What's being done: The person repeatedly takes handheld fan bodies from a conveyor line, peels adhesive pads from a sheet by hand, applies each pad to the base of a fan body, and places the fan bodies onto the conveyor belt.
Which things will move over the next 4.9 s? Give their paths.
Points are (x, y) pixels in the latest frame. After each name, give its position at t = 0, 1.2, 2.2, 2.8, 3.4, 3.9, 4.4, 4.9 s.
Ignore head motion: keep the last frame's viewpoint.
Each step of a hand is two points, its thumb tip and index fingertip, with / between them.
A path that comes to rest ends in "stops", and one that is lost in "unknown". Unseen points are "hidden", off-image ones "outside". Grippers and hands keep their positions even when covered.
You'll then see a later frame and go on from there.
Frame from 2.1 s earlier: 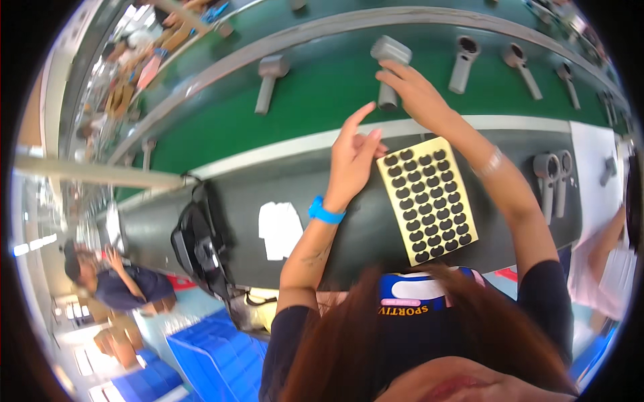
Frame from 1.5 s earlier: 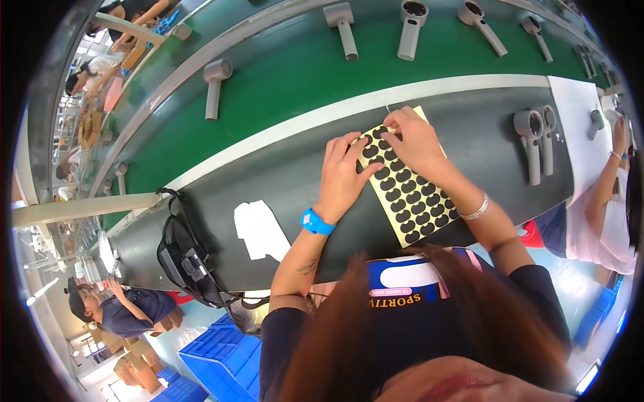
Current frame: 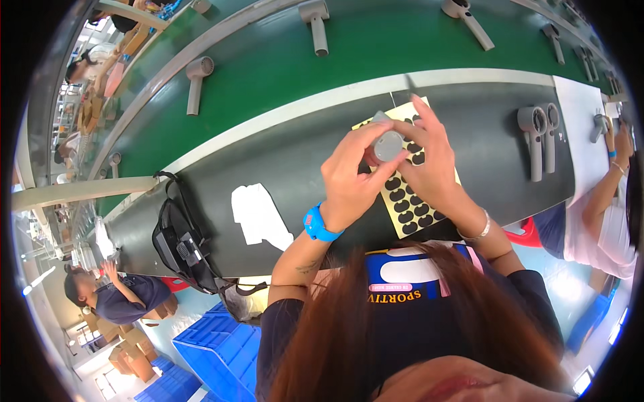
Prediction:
gray handheld fan body: (383, 139) (408, 142) (406, 138) (405, 136) (411, 133) (417, 133) (394, 140) (403, 133)
black oval adhesive pad: hidden (427, 171) (424, 169) (423, 168) (429, 166) (434, 169) (387, 162) (391, 169)
left hand: (401, 155)/(386, 119) (415, 181)/(420, 150) (412, 181)/(417, 152) (415, 183)/(420, 152) (422, 177)/(426, 151) (425, 176)/(430, 153) (378, 161)/(389, 143) (379, 167)/(392, 147)
right hand: (390, 156)/(410, 101) (439, 172)/(459, 138) (437, 171)/(458, 140) (438, 169)/(457, 138) (444, 172)/(456, 141) (454, 170)/(459, 136) (533, 309)/(499, 321) (533, 232)/(491, 234)

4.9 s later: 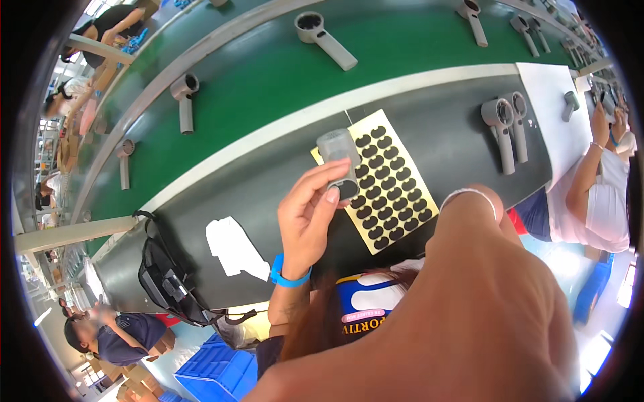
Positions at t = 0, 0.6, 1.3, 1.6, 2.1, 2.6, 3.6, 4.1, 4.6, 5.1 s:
gray handheld fan body: (339, 159) (324, 160) (262, 210) (206, 126) (211, 74) (161, 131) stops
gray handheld fan body: (322, 38) (322, 38) (322, 38) (322, 38) (256, 44) (239, 166) (271, 203) (256, 216) (268, 212) (286, 217)
black oval adhesive pad: (344, 189) (328, 193) (308, 189) (251, 151) hidden hidden hidden hidden hidden hidden
black oval adhesive pad: hidden hidden hidden hidden hidden (319, 145) (320, 156) (342, 146) (379, 178) (360, 197)
left hand: (331, 190)/(343, 166) (341, 190)/(334, 172) (328, 200)/(312, 165) (273, 158)/(255, 127) (243, 101)/(230, 82) (299, 141)/(298, 130) (312, 171)/(319, 167) (303, 170)/(303, 155) (353, 189)/(353, 158) (360, 200)/(363, 169)
right hand: (485, 274)/(428, 280) (439, 250)/(359, 247) (354, 161)/(324, 141) (351, 135)/(355, 132) (286, 74)/(298, 40) (343, 135)/(343, 120) (331, 149)/(330, 131) (353, 138)/(354, 110) (403, 170)/(400, 162) (383, 188)/(393, 156)

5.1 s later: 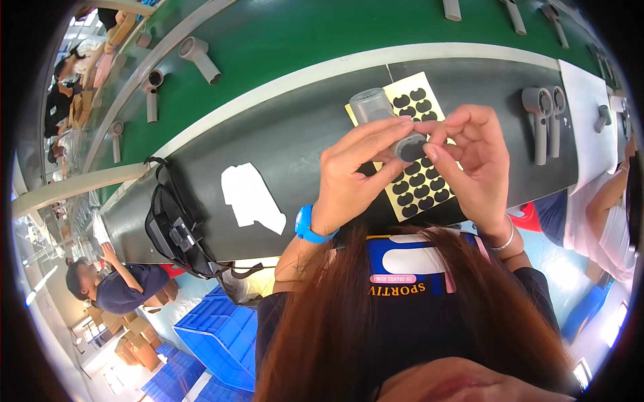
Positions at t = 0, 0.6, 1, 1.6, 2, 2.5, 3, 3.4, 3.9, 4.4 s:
gray handheld fan body: (383, 121) (382, 117) (381, 114) (385, 108) (387, 107) (384, 107) outside outside stops
left hand: (399, 161)/(410, 127) (400, 170)/(409, 127) (399, 168)/(408, 128) (400, 159)/(409, 127) (405, 159)/(411, 128) (399, 154)/(402, 119) (359, 36)/(355, 27) (333, 41)/(326, 21) (396, 131)/(395, 100) outside
right hand: (429, 149)/(445, 118) (429, 147)/(449, 120) (430, 148)/(448, 120) (430, 148)/(447, 119) (430, 150)/(445, 120) (432, 143)/(443, 107) (405, 101)/(406, 94) (427, 97)/(426, 88) (428, 96)/(430, 93) unknown

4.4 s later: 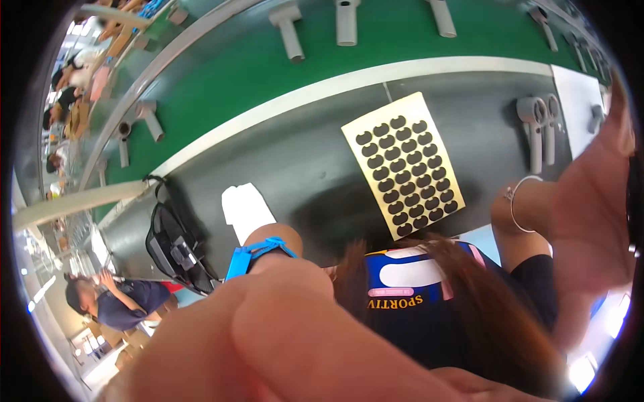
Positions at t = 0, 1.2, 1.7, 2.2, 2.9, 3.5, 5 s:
gray handheld fan body: (346, 19) (346, 19) (346, 19) (346, 19) (346, 19) (283, 67) (408, 166)
gray handheld fan body: (443, 17) (443, 17) (443, 17) (443, 17) (443, 17) (472, 76) (492, 123)

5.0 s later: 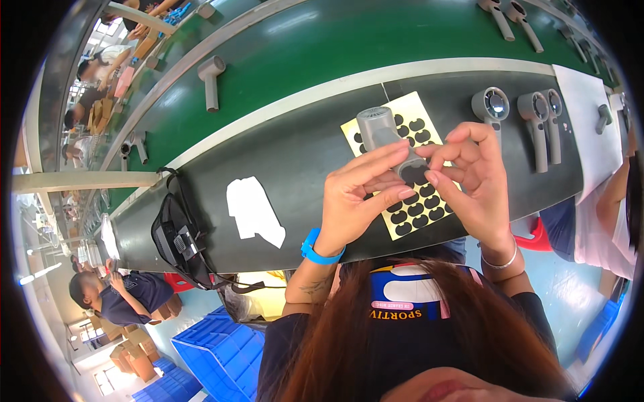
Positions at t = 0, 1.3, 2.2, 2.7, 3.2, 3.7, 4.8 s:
gray handheld fan body: (388, 140) (396, 132) (387, 117) outside (241, 42) stops
gray handheld fan body: (496, 16) (496, 16) (496, 16) (496, 16) outside outside (405, 128)
yellow sheet of black adhesive pads: (402, 167) (402, 167) (402, 167) (402, 167) (400, 152) (405, 162) (402, 164)
black oval adhesive pad: (414, 174) (413, 174) (386, 148) (335, 24) hidden hidden hidden
black oval adhesive pad: hidden hidden hidden hidden hidden (425, 92) (425, 165)
left hand: (403, 193)/(404, 151) (402, 182)/(404, 151) (382, 152)/(389, 123) (348, 25)/(341, 18) (459, 23)/(474, 21) (409, 30)/outside (414, 177)/(422, 142)
right hand: (432, 174)/(448, 136) (431, 173)/(446, 134) (406, 153)/(414, 113) (404, 105)/(405, 99) (408, 106)/(409, 99) (437, 95)/(439, 91) (440, 169)/(456, 139)

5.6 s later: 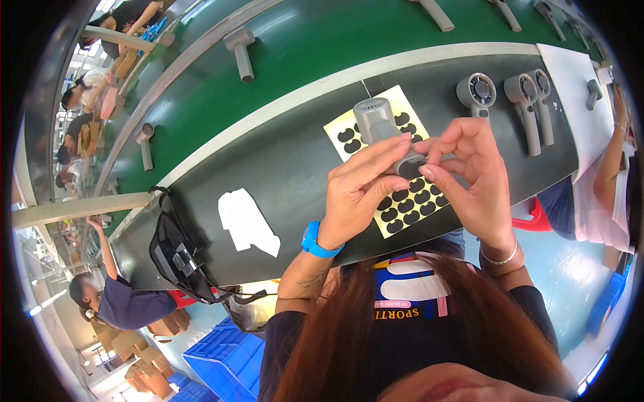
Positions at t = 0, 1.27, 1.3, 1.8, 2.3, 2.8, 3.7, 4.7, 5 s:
gray handheld fan body: (385, 132) (373, 118) (365, 111) (300, 10) (294, 19) stops
gray handheld fan body: (435, 12) (435, 12) (435, 12) (435, 12) outside (361, 149) (355, 175) (362, 165) (364, 164)
black oval adhesive pad: (412, 168) (380, 140) (371, 132) hidden hidden hidden hidden hidden hidden
black oval adhesive pad: hidden hidden hidden (399, 115) (396, 118) (414, 125) (387, 198) (390, 191) (393, 191)
left hand: (402, 178)/(407, 144) (386, 150)/(389, 114) (378, 143)/(380, 108) (325, 29)/(320, 20) (385, 34)/(403, 26) (390, 178)/(364, 150) (386, 208)/(376, 179) (391, 207)/(378, 176) (392, 203)/(380, 176)
right hand: (427, 168)/(442, 137) (413, 127)/(417, 99) (410, 116)/(412, 92) (403, 88)/(405, 80) (404, 115)/(405, 108) (429, 126)/(430, 119) (404, 194)/(416, 166) (403, 188)/(417, 161) (406, 188)/(421, 160)

